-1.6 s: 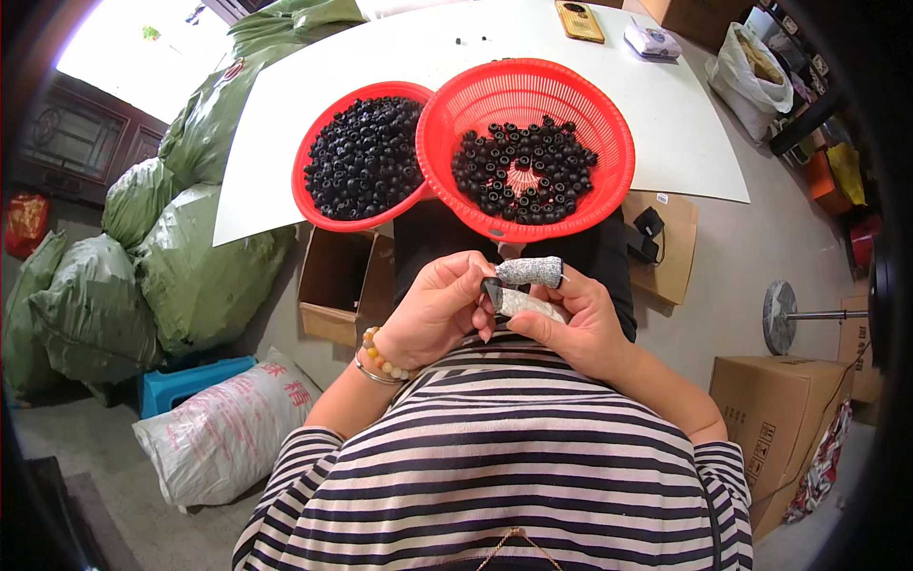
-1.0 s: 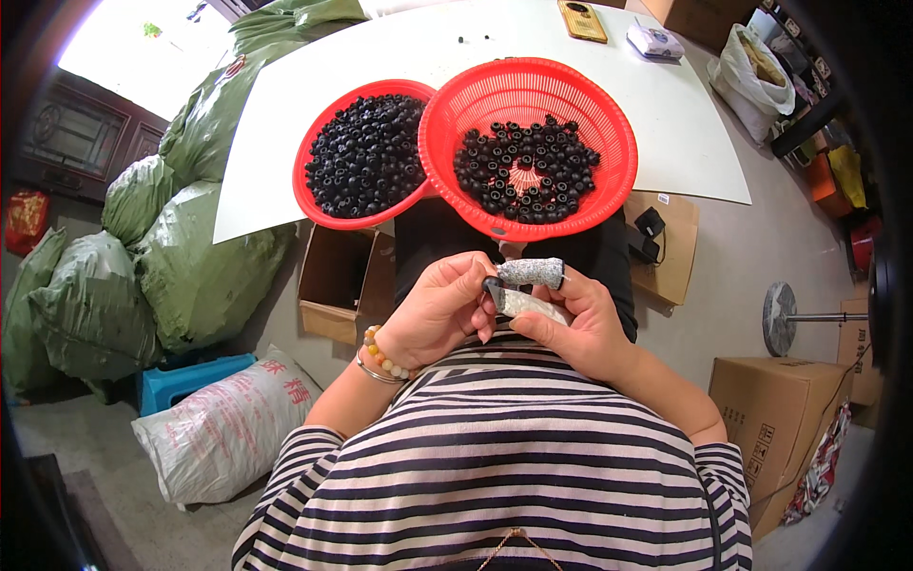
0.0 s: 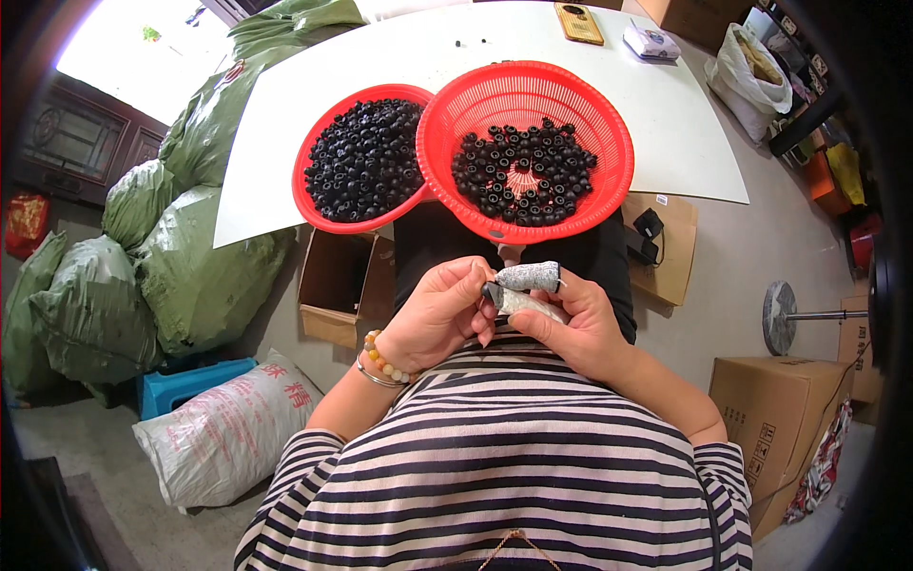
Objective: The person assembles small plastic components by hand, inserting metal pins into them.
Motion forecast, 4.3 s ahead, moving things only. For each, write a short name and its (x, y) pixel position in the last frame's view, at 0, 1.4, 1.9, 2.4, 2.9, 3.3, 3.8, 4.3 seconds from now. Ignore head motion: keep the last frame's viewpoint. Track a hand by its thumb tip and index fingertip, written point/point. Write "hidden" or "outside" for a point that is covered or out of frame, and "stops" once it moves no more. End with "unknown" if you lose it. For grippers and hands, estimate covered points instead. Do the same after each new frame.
small blade tool with tape-wrapped handle: (525, 304) (528, 294) (527, 296) (525, 296) (519, 295) (524, 267) (524, 297) (516, 279)
small black plastic cap: (489, 291) (489, 272) (496, 276) (496, 274) (490, 275) (491, 272) (494, 275) (478, 261)
left hand: (472, 261)/(491, 289) (475, 269)/(488, 255) (487, 276)/(494, 261) (485, 274)/(491, 262) (480, 278)/(484, 267) (483, 270)/(486, 259) (482, 278)/(489, 264) (473, 263)/(474, 255)
right hand: (523, 319)/(507, 285) (527, 310)/(516, 269) (525, 309)/(509, 274) (524, 307)/(508, 275) (522, 306)/(503, 277) (534, 284)/(513, 265) (523, 310)/(509, 268) (522, 297)/(508, 265)

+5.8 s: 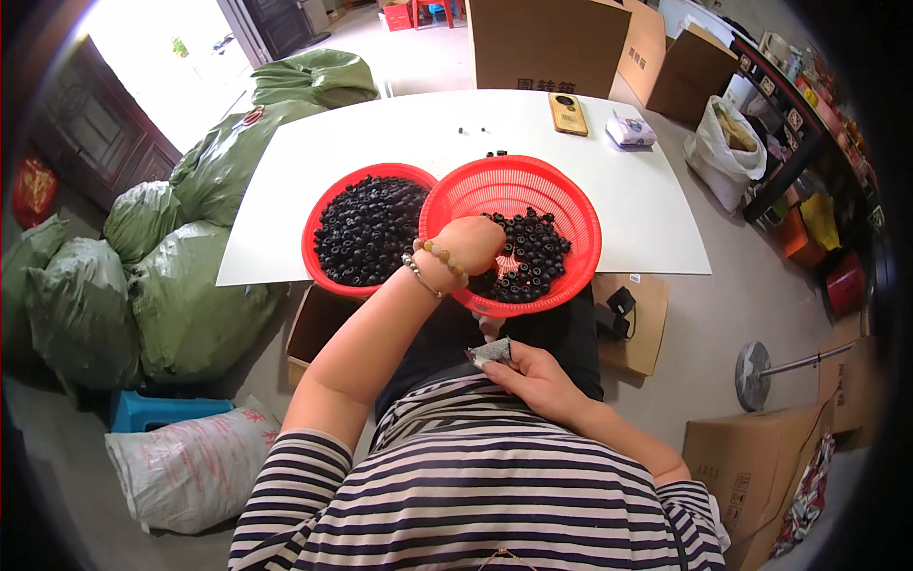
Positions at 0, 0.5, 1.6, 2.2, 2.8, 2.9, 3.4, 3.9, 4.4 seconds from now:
small blade tool with tape-wrapped handle: (484, 363) (478, 362) (474, 362) (484, 353) (509, 372) stops
small black plastic cap: hidden hidden hidden (507, 249) (468, 343) (475, 344) stops
left hand: (485, 261)/(486, 253) (479, 253)/(486, 247) (488, 265)/(493, 264) (499, 262)/(499, 246) (461, 343)/(468, 327) (466, 345)/(470, 330) (473, 353)/(478, 340) (474, 353)/(474, 345) (462, 328)/(472, 334)
right hand: (488, 367)/(474, 361) (483, 367)/(469, 359) (480, 368)/(470, 359) (491, 361)/(477, 352) (504, 388)/(497, 348) (503, 386)/(495, 345) (506, 383)/(493, 348) (506, 377)/(494, 352) (502, 384)/(499, 347)

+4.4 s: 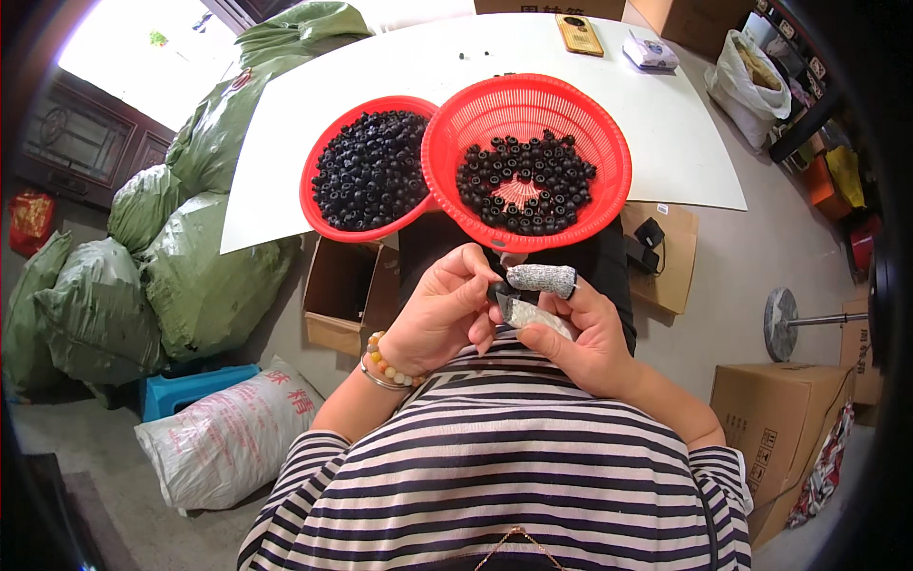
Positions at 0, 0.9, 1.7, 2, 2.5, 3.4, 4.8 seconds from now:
small blade tool with tape-wrapped handle: (531, 315) (514, 293) (500, 321) (502, 319) (503, 319) (522, 292) (537, 300)
small black plastic cap: (498, 290) (469, 262) hidden hidden hidden hidden hidden
small black plastic cap: hidden hidden hidden hidden hidden (513, 200) (513, 275)
left hand: (476, 271)/(489, 277) (447, 243)/(460, 257) (362, 181)/(364, 182) (480, 179)/(481, 169) (515, 201)/(514, 201) (506, 203)/(518, 194) (504, 278)/(507, 266)
right hand: (526, 335)/(521, 291) (524, 302)/(505, 282) (505, 328)/(490, 315) (505, 327)/(490, 317) (508, 328)/(493, 315) (526, 302)/(510, 278) (537, 313)/(527, 277)

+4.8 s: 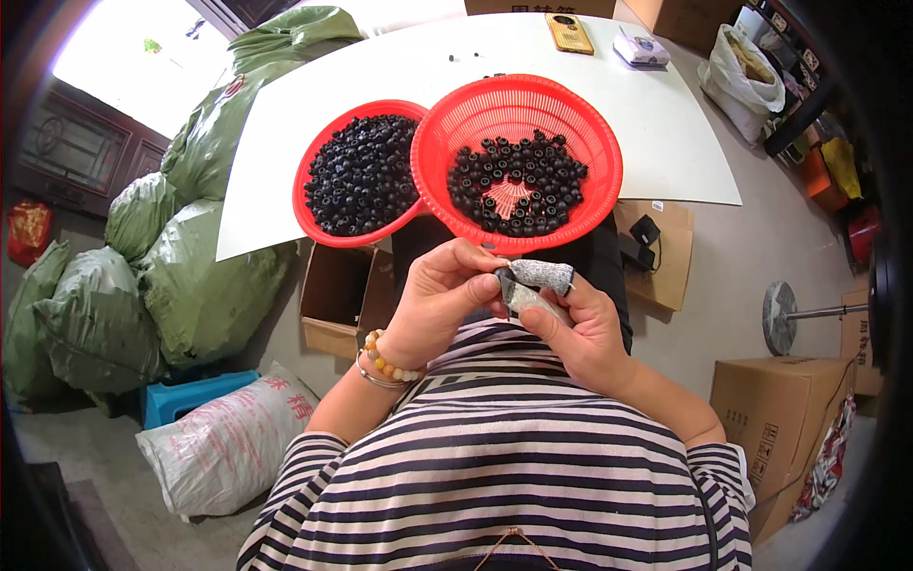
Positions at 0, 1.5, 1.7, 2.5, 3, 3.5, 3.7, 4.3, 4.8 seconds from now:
small blade tool with tape-wrapped handle: (528, 300) (531, 276) (522, 273) (500, 303) (498, 308) (497, 311) (495, 314) (497, 311) (496, 305)
small black plastic cap: (504, 276) (499, 281) (485, 265) hidden hidden hidden hidden hidden hidden
left hand: (494, 279)/(497, 267) (480, 258)/(495, 283) (466, 241)/(481, 269) (357, 192)/(364, 182) (495, 196)/(497, 185) (515, 207)/(517, 199) (517, 204)/(519, 198) (522, 200)/(520, 196) (527, 178)/(529, 169)
right hand: (528, 314)/(518, 277) (542, 292)/(525, 264) (536, 282)/(515, 261) (507, 310)/(493, 299) (505, 313)/(487, 301) (502, 320)/(487, 308) (502, 323)/(486, 313) (505, 318)/(486, 306) (504, 310)/(489, 302)

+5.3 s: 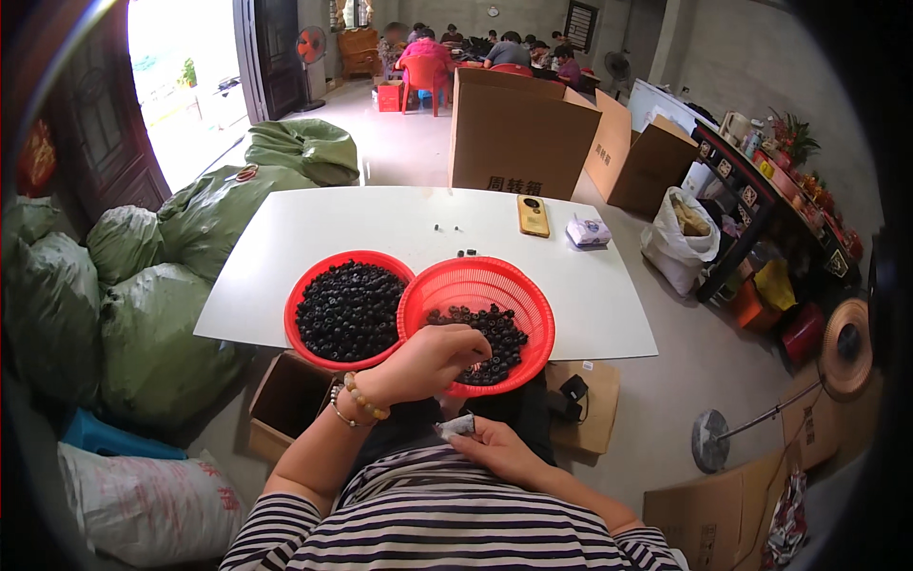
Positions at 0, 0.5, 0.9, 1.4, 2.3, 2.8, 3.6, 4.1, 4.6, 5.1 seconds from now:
small blade tool with tape-wrapped handle: (447, 435) (448, 432) (460, 421) (478, 419) (475, 425) (475, 426) (477, 421) (473, 429) (477, 410) (477, 407)
left hand: (474, 362)/(484, 354) (447, 386)/(463, 378) (431, 397)/(435, 375) (443, 404)/(447, 392) (448, 412)/(456, 401) (448, 411)/(453, 402) (438, 395)/(443, 395) (439, 404)/(445, 405) stops
right hand: (452, 439)/(440, 435) (452, 434)/(441, 430) (464, 424)/(454, 413) (484, 431)/(477, 397) (475, 435)/(466, 409) (476, 434)/(465, 409) (480, 433)/(472, 405) (472, 440)/(465, 411) (483, 423)/(472, 399) (477, 417)/(472, 390)

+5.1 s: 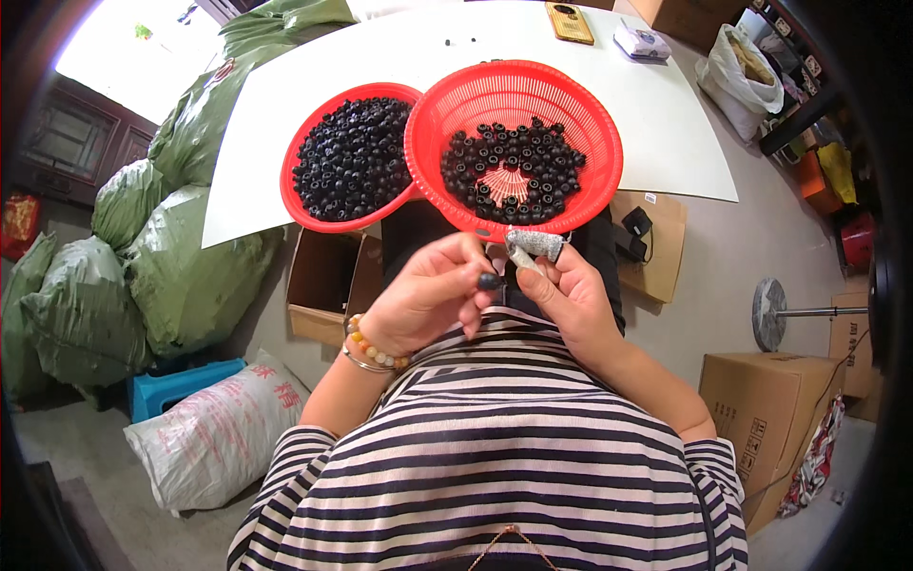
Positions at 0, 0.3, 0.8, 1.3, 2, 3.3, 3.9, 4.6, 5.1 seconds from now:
small blade tool with tape-wrapped handle: (524, 260) (491, 306) (496, 301) (493, 300) (494, 292) (524, 285) (522, 290) (518, 281) (522, 291)
left hand: (475, 260)/(479, 269) (378, 175)/(378, 180) (482, 170)/(483, 157) (511, 190)/(509, 194) (510, 189)/(509, 188) (476, 260)/(484, 247) (486, 269)/(492, 254) (478, 266)/(491, 250) (470, 250)/(479, 251)
right hand: (525, 276)/(515, 236) (489, 319)/(472, 298) (490, 314)/(476, 295) (490, 313)/(477, 293) (492, 303)/(479, 284) (526, 304)/(514, 259) (520, 309)/(511, 266) (525, 296)/(508, 262) (523, 307)/(509, 257)

